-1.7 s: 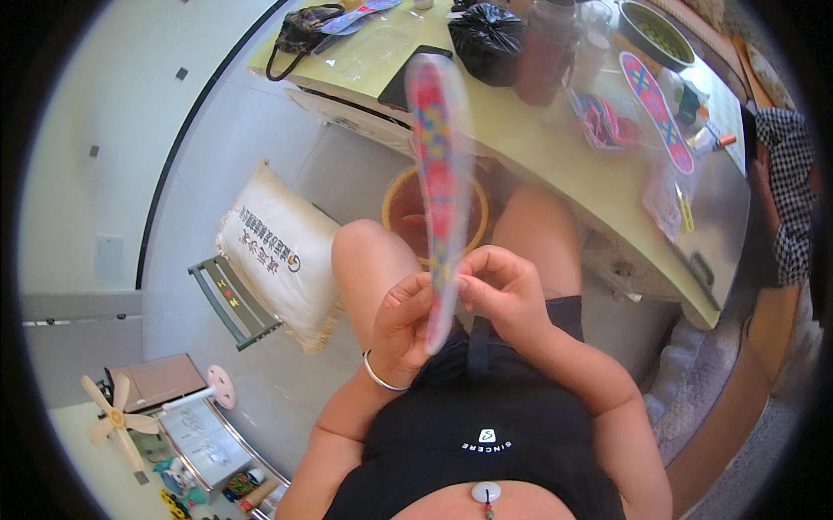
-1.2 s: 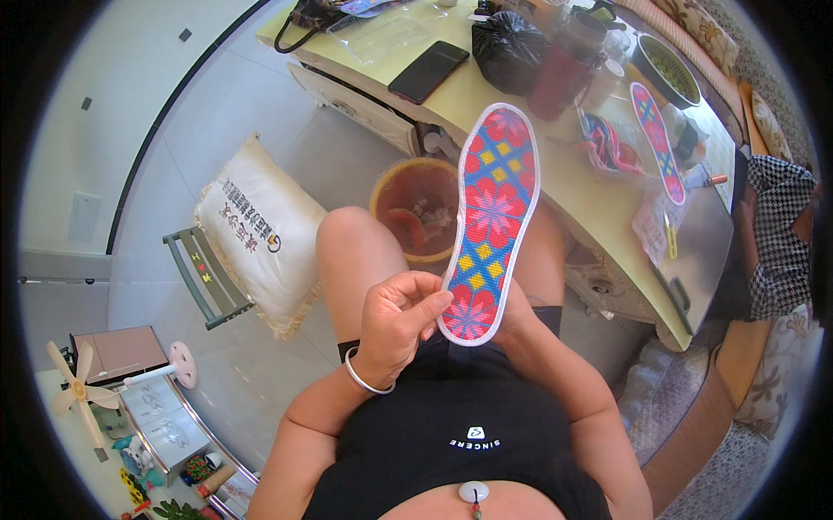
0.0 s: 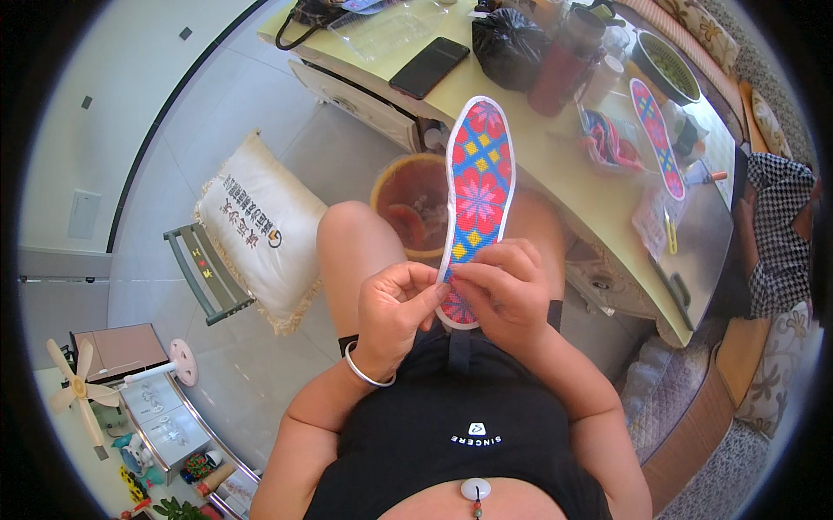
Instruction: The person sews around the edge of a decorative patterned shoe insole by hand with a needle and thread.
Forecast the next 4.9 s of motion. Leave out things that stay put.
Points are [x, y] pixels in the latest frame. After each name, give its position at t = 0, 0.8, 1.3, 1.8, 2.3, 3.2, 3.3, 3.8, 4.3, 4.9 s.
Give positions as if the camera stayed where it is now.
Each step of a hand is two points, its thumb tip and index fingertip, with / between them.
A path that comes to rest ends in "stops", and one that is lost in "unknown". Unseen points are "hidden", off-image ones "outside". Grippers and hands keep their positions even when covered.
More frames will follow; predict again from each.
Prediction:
pink patterned embroidered insole: [478, 212] [311, 170] [452, 185] [449, 178] [449, 177] [478, 174] [467, 173] [463, 186] [373, 154] [299, 170]
needle with blue thread: [452, 270] [452, 265] [453, 262] [445, 266] [445, 265] hidden hidden hidden [548, 214] [448, 249]
left hand: [445, 284]/[445, 281] [295, 238]/[292, 236] [429, 267]/[423, 260] [430, 270]/[427, 266] [431, 273]/[425, 266] [428, 269]/[425, 266] [414, 267]/[412, 261] [425, 275]/[422, 264] [364, 253]/[361, 242] [313, 235]/[324, 236]
right hand: [467, 278]/[468, 272] [800, 302]/[802, 294] [465, 273]/[469, 268] [456, 275]/[463, 274] [456, 276]/[464, 277] [446, 271]/[455, 273] [444, 272]/[456, 264] [449, 260]/[434, 254] [589, 198]/[581, 191] [721, 238]/[720, 225]

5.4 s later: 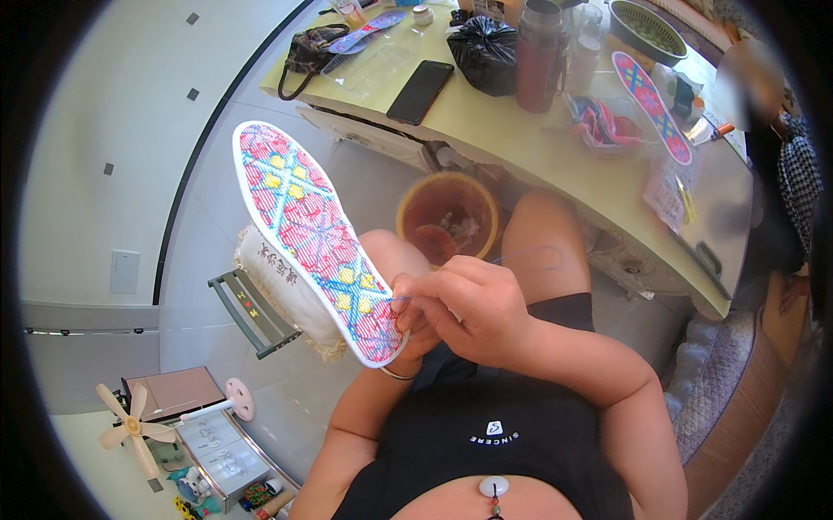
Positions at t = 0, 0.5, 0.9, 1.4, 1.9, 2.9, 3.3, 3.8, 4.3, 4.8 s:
pink patterned embroidered insole: [316, 240] [326, 235] [380, 204] [482, 214] [481, 219] [265, 236] [421, 201] [454, 204] [449, 197] [448, 181]
left hand: [394, 287]/[390, 307] [392, 284]/[399, 301] [409, 286]/[421, 293] [444, 289]/[444, 287] [448, 290]/[446, 289] [279, 277]/[279, 281] [406, 275]/[403, 273] [434, 282]/[432, 279] stops
right hand: [424, 295]/[419, 291] [426, 298]/[423, 291] [444, 281]/[439, 273] [462, 269]/[450, 231] [465, 261]/[449, 229] unknown

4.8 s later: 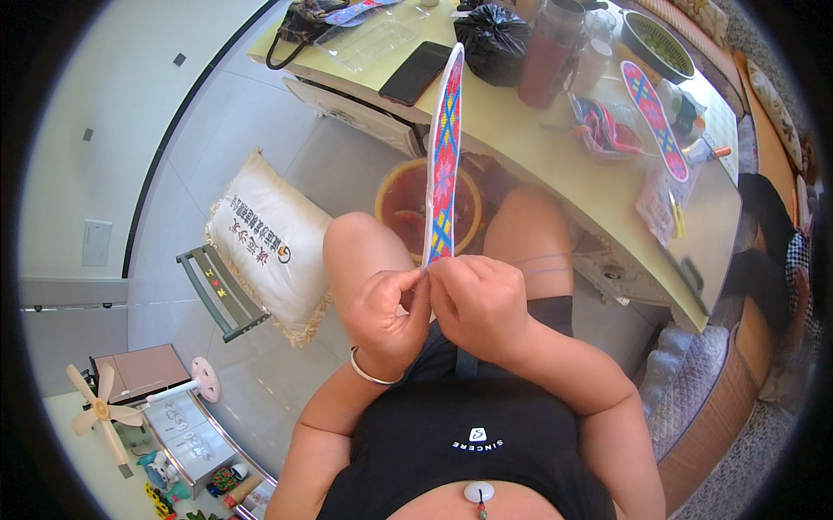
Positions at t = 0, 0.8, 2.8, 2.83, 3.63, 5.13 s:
pink patterned embroidered insole: [445, 169] [462, 164] [403, 167] [402, 166] [400, 171] [382, 172]
needle with blue thread: hidden hidden [538, 224] [539, 223] [445, 261] [437, 280]
left hand: [425, 274]/[418, 275] [427, 276]/[428, 260] [386, 245]/[383, 241] [385, 246]/[382, 242] [379, 254]/[376, 249] [366, 256]/[361, 252]
right hand: [435, 281]/[449, 284] [448, 255]/[431, 248] [560, 221]/[561, 223] [563, 221]/[563, 223] [456, 268]/[450, 263] [452, 287]/[444, 275]

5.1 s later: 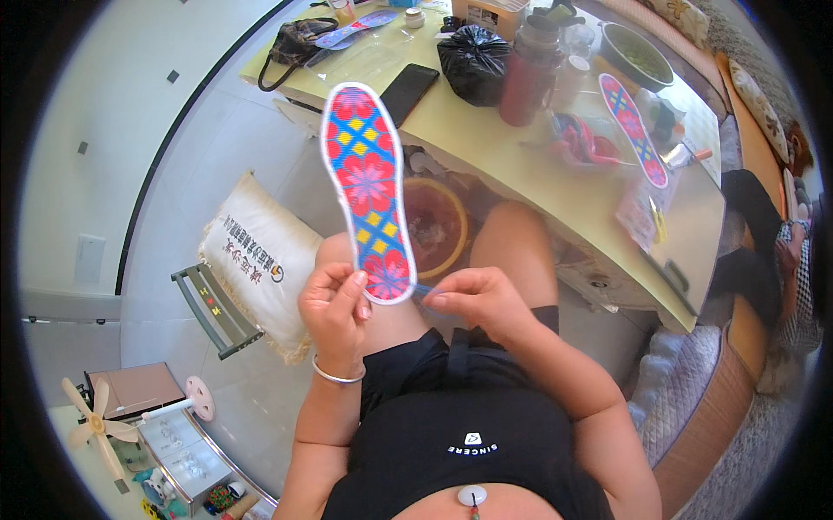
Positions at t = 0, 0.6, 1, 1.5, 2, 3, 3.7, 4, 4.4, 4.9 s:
pink patterned embroidered insole: [371, 192] [329, 193] [269, 203] [365, 192] [394, 199] [279, 245] stops
needle with blue thread: [424, 294] [599, 259] hidden hidden hidden [370, 293] [369, 292] [370, 293] [373, 291] [376, 288]
left hand: [357, 272]/[353, 269] [327, 266]/[324, 263] [290, 266]/[289, 265] [354, 271]/[351, 269] [374, 283]/[374, 279] [345, 287]/[360, 302] [345, 286]/[365, 299] [347, 288]/[366, 300] [352, 289]/[367, 299] [355, 291]/[370, 298]
right hand: [439, 300]/[432, 289] [652, 238]/[643, 228] [758, 282]/[758, 277] [646, 234]/[644, 214] [414, 282]/[402, 268] [399, 291]/[396, 285] [392, 299]/[394, 295] [393, 302]/[390, 292] [393, 304]/[392, 289] [394, 302]/[397, 290]

